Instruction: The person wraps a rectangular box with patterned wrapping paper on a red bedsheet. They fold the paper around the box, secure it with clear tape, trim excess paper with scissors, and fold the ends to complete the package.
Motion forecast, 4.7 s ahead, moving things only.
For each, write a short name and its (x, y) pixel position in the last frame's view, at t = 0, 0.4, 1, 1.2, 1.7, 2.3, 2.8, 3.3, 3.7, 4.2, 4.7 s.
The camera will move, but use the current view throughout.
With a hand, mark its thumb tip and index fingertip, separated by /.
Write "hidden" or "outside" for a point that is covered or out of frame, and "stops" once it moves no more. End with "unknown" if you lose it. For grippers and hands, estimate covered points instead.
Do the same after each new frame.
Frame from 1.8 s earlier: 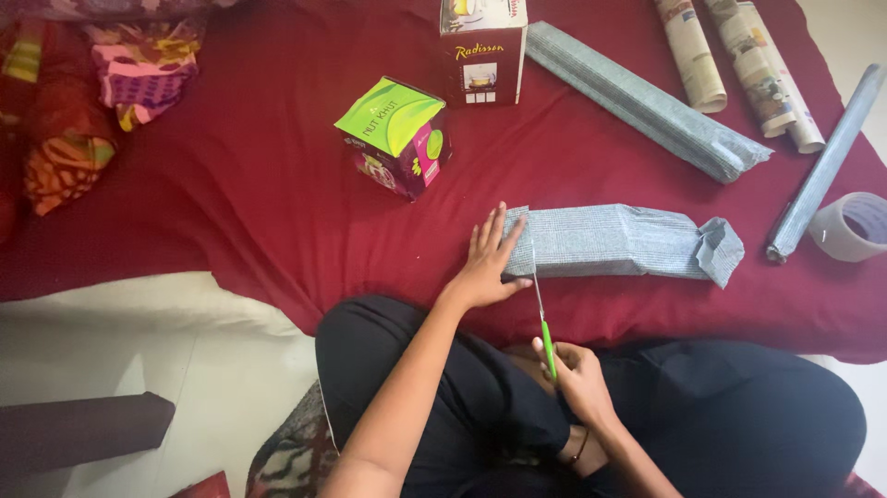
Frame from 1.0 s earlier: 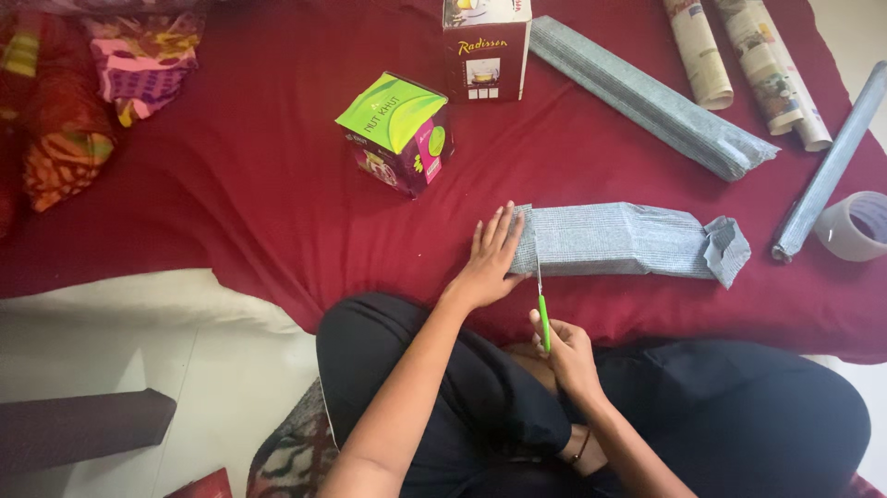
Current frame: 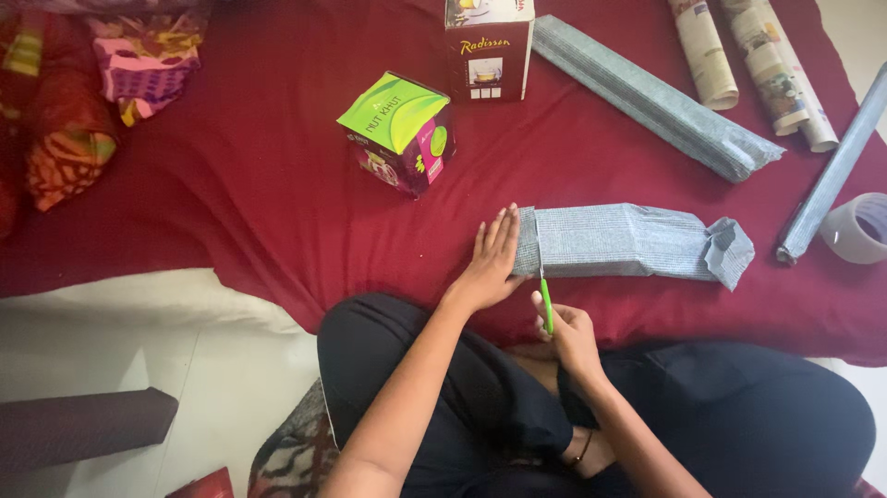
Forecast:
green-handled scissors: (545, 285) (546, 299) (541, 295) (542, 293) (543, 292) (539, 266) (565, 248) (669, 180) stops
long box wrapped in blue-grey patterned paper: (613, 241) (612, 241) (613, 240) (613, 240) (613, 241) (615, 242) (615, 241) (604, 242) (603, 242) (572, 267) (563, 258)
left hand: (528, 276)/(513, 213) (528, 277)/(513, 212) (529, 275)/(513, 212) (529, 275)/(513, 212) (528, 276)/(514, 213) (522, 278)/(517, 214) (540, 280)/(517, 216) (548, 266)/(515, 213) (526, 249)/(478, 208) (493, 232)/(456, 205) (475, 251)/(469, 241)
right hand: (539, 298)/(541, 329) (544, 312)/(545, 342) (537, 307)/(533, 336) (537, 306)/(535, 334) (536, 306)/(539, 333) (534, 278)/(536, 309) (559, 257)/(554, 275) (670, 187)/(690, 187) (591, 206)/(608, 212) (495, 216)/(491, 193) (484, 211)/(478, 213)

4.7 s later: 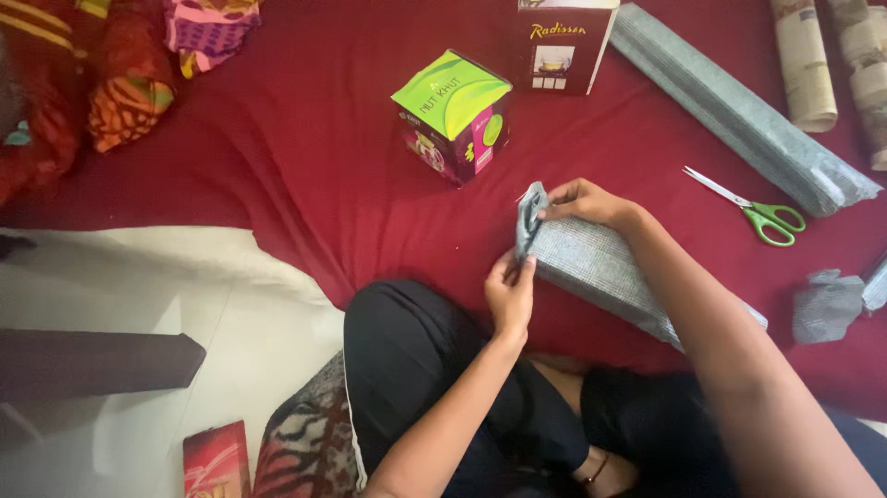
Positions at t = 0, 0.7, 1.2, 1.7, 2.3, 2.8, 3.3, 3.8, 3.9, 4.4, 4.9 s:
long box wrapped in blue-grey patterned paper: (624, 281) (624, 285) (629, 290) (638, 297) (641, 297) (644, 299) (644, 299) (646, 300) (647, 299) (628, 294) (624, 297)
left hand: (529, 258)/(523, 246) (547, 255)/(537, 237) (544, 264)/(540, 227) (551, 266)/(560, 232) (539, 258)/(534, 250) (560, 266)/(557, 257) (550, 253)/(551, 231) (556, 264)/(541, 227) (551, 256)/(539, 229) (530, 214)/(522, 212) (516, 217)/(514, 209)
right hand: (544, 217)/(536, 217) (547, 244)/(531, 231) (572, 233)/(546, 219) (593, 229)/(567, 218) (591, 224)/(575, 212) (589, 226)/(576, 213) (584, 224)/(574, 213) (582, 222)/(574, 212) (581, 221)/(573, 210) (546, 209)/(544, 193) (542, 234)/(532, 221)

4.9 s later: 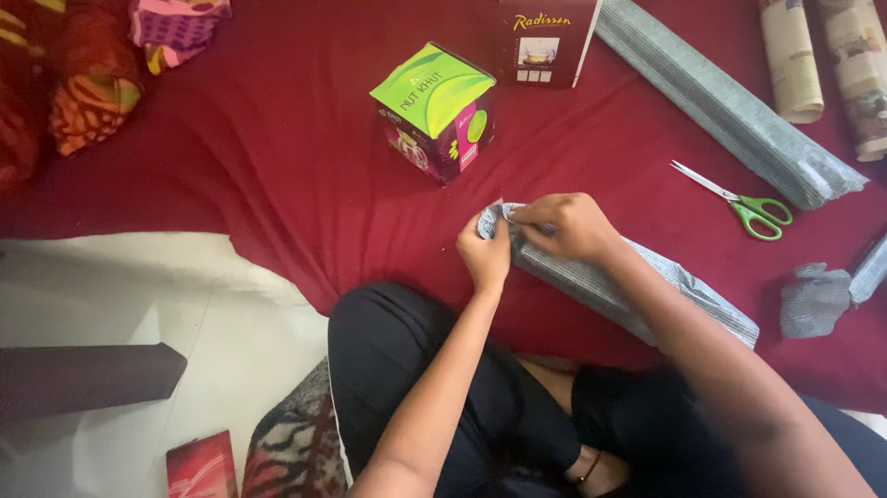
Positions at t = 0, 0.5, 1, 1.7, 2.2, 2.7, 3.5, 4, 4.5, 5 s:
left hand: (502, 213)/(499, 204) (508, 218)/(502, 204) (516, 220)/(487, 199) (521, 241)/(511, 223) (525, 226)/(500, 206) (498, 231)/(491, 212) (521, 229)/(504, 199) (514, 222)/(488, 199) (516, 222)/(493, 202) (518, 221)/(512, 213)
right hand: (529, 230)/(517, 218) (527, 219)/(520, 207) (519, 212)/(511, 206) (521, 210)/(513, 202) (523, 208)/(516, 202) (517, 210)/(510, 204) (525, 206)/(517, 203) (521, 215)/(512, 206) (526, 216)/(517, 207) (524, 216)/(513, 198)

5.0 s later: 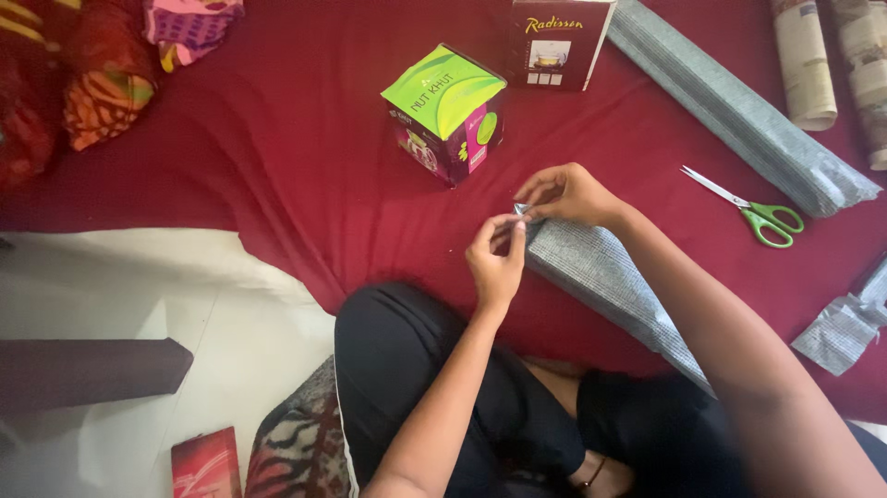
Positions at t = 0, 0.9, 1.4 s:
left hand: (524, 223)/(517, 215) (531, 223)/(520, 208) (548, 236)/(532, 224)
right hand: (529, 217)/(519, 199) (542, 218)/(536, 208) (554, 223)/(546, 216)

